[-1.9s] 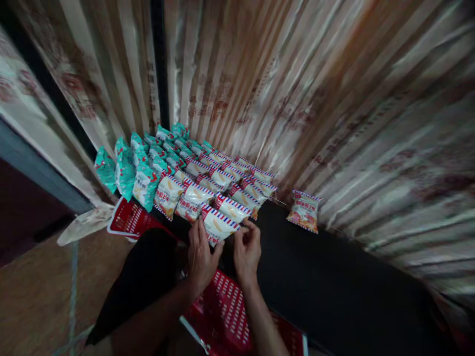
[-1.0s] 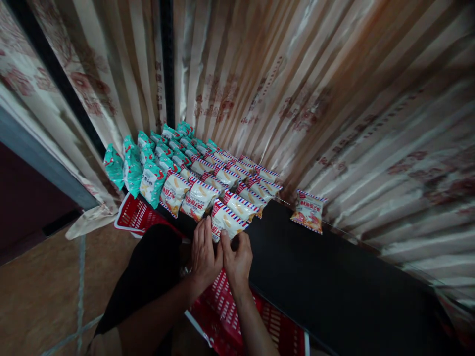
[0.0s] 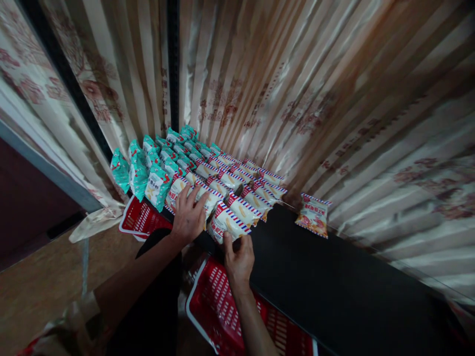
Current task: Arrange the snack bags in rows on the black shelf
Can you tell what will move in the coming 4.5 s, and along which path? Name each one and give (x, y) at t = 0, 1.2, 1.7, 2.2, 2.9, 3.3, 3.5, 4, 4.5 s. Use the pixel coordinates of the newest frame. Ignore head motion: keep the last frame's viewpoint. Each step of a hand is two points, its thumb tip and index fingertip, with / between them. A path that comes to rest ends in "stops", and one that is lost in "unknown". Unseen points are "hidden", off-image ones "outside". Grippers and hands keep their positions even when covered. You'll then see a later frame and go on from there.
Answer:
left hand: (203, 208)/(209, 193) (230, 167)/(236, 171) (240, 167)/(238, 173) (230, 177)/(230, 177) (233, 174)/(231, 174) (229, 174)/(230, 175) (231, 170)/(235, 171) (198, 219)/(205, 219) (200, 234)/(206, 219)
right hand: (229, 234)/(233, 243) (260, 172)/(255, 172) (253, 173)/(250, 175) (252, 172)/(251, 173) (231, 180)/(229, 183) (224, 188)/(223, 186) (227, 186)/(227, 183) stops

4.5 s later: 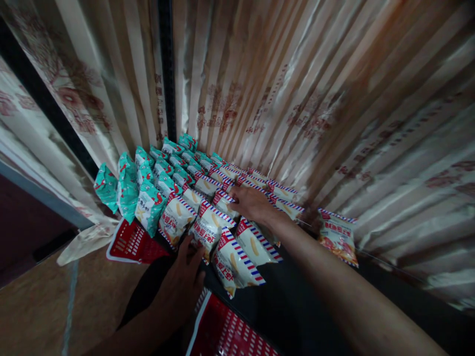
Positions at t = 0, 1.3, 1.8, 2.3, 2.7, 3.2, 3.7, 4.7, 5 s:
white snack bag with striped edges: (338, 236) (338, 236) (340, 237) (344, 247) (392, 295) (198, 257) (200, 248) (200, 242) (197, 240)
white snack bag with striped edges: (210, 229) (214, 229) (212, 230) (212, 229) (212, 232) (218, 221) stops
left hand: (198, 270)/(206, 249) (214, 271)/(213, 246) (215, 270)/(211, 246) (206, 266)/(210, 244) (193, 266)/(203, 251) (162, 290)/(166, 266) (181, 275)/(182, 248) (192, 270)/(183, 247) (193, 265)/(184, 248)
right hand: (232, 205)/(231, 201) (243, 293)/(276, 275) (348, 253)/(366, 254) (338, 252)/(345, 262) (357, 330)/(371, 320) (194, 292)/(202, 279) (188, 276)/(206, 261) (200, 269)/(201, 262) (197, 302)/(208, 280)

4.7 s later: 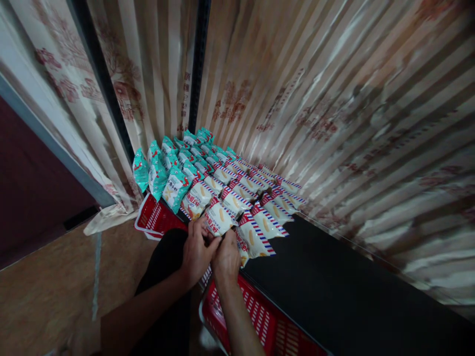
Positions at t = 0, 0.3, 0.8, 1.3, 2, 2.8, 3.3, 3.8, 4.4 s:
white snack bag with striped edges: (218, 219) (217, 217) (219, 218) (219, 218) (219, 220) (219, 219) (223, 217) (228, 215) (224, 217)
left hand: (215, 236)/(207, 219) (215, 233)/(207, 220) (214, 233)/(207, 223) (217, 232)/(208, 224) (217, 232)/(208, 227) (215, 234)/(207, 228) (225, 234)/(217, 212) (230, 231)/(227, 211) (221, 230)/(216, 209)
right hand: (220, 237)/(219, 232) (220, 256)/(228, 243) (253, 251)/(269, 254) (250, 252)/(257, 254) (254, 257)/(261, 259) (245, 253)/(263, 248) (242, 244)/(271, 237) (242, 240)/(266, 233) (233, 250)/(250, 238)

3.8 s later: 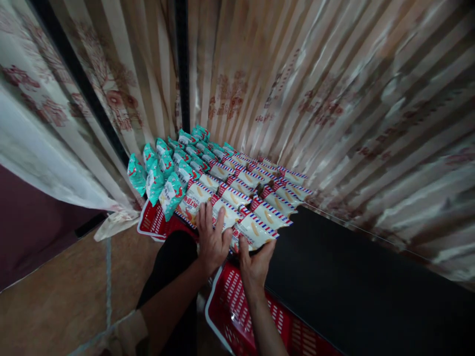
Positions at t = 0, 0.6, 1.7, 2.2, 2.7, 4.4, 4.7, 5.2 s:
teal snack bag: (172, 196) (172, 196) (172, 196) (172, 196) (172, 196) hidden (161, 220) (158, 221)
white snack bag with striped edges: (195, 203) (195, 203) (195, 203) (191, 198) (198, 194) (187, 195) stops
left hand: (229, 231)/(224, 210) (219, 230)/(213, 208) (221, 236)/(220, 212) (205, 220)/(188, 201) (213, 219)/(199, 198) unknown
right hand: (243, 238)/(269, 230) (233, 250)/(250, 236) (225, 238)/(232, 224) (214, 236)/(227, 222) (220, 233)/(234, 219) (167, 237)/(162, 230) (155, 231)/(152, 228) (158, 228)/(154, 226)

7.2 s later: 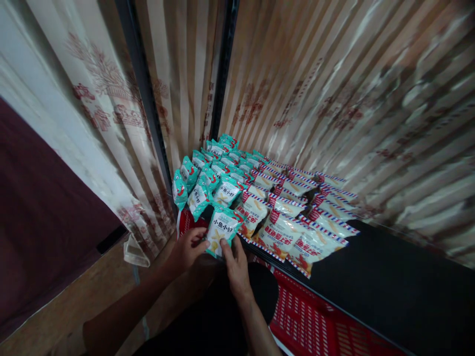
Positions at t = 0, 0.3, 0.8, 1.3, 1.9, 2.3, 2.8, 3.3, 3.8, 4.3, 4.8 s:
teal snack bag: (222, 232) (225, 227) (222, 217) (219, 204) (221, 201) (221, 201) (222, 200) stops
teal snack bag: (180, 190) (180, 190) (184, 186) (185, 186) (187, 185) (187, 186) (191, 185) (189, 186) (190, 184) (188, 189) (192, 183)
teal snack bag: (199, 201) (199, 201) (201, 196) (200, 191) (201, 189) (202, 189) (205, 188) (204, 189) (207, 188) (206, 186) (209, 185)
white snack bag with striped edges: (251, 215) (251, 215) (251, 215) (251, 215) (251, 215) (255, 210) stops
left hand: (208, 242)/(207, 231) (200, 231)/(201, 224) (197, 208)/(181, 191) (198, 197)/(181, 183) (202, 198)/(183, 184) (203, 199)/(184, 185) (205, 199)/(189, 185) (202, 201)/(182, 186) (203, 195)/(188, 185) (201, 192)/(177, 181) (203, 191)/(190, 174)
right hand: (223, 240)/(226, 230) (223, 235)/(227, 228) (221, 225)/(227, 217) (216, 213)/(231, 203) (222, 210)/(240, 196) (221, 214)/(227, 199) (219, 212)/(230, 198) stops

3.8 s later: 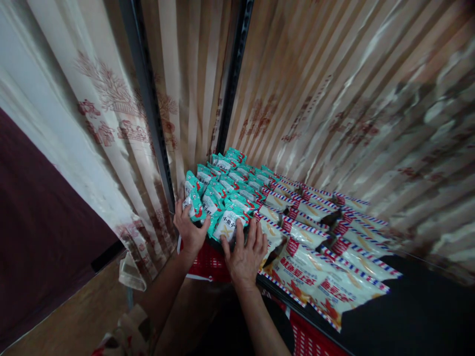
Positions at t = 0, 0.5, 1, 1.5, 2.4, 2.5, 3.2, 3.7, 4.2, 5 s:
teal snack bag: (193, 203) (191, 208) (196, 201) (198, 200) (190, 202) (190, 199) (195, 193) stops
left hand: (207, 215)/(191, 205) (205, 212)/(180, 200) (207, 211)/(193, 192) (209, 211)/(198, 192) (201, 206)/(179, 194) (200, 203)/(178, 193) (200, 203)/(186, 188) (193, 204)/(186, 190) (193, 203)/(184, 191) (195, 205)/(190, 189)

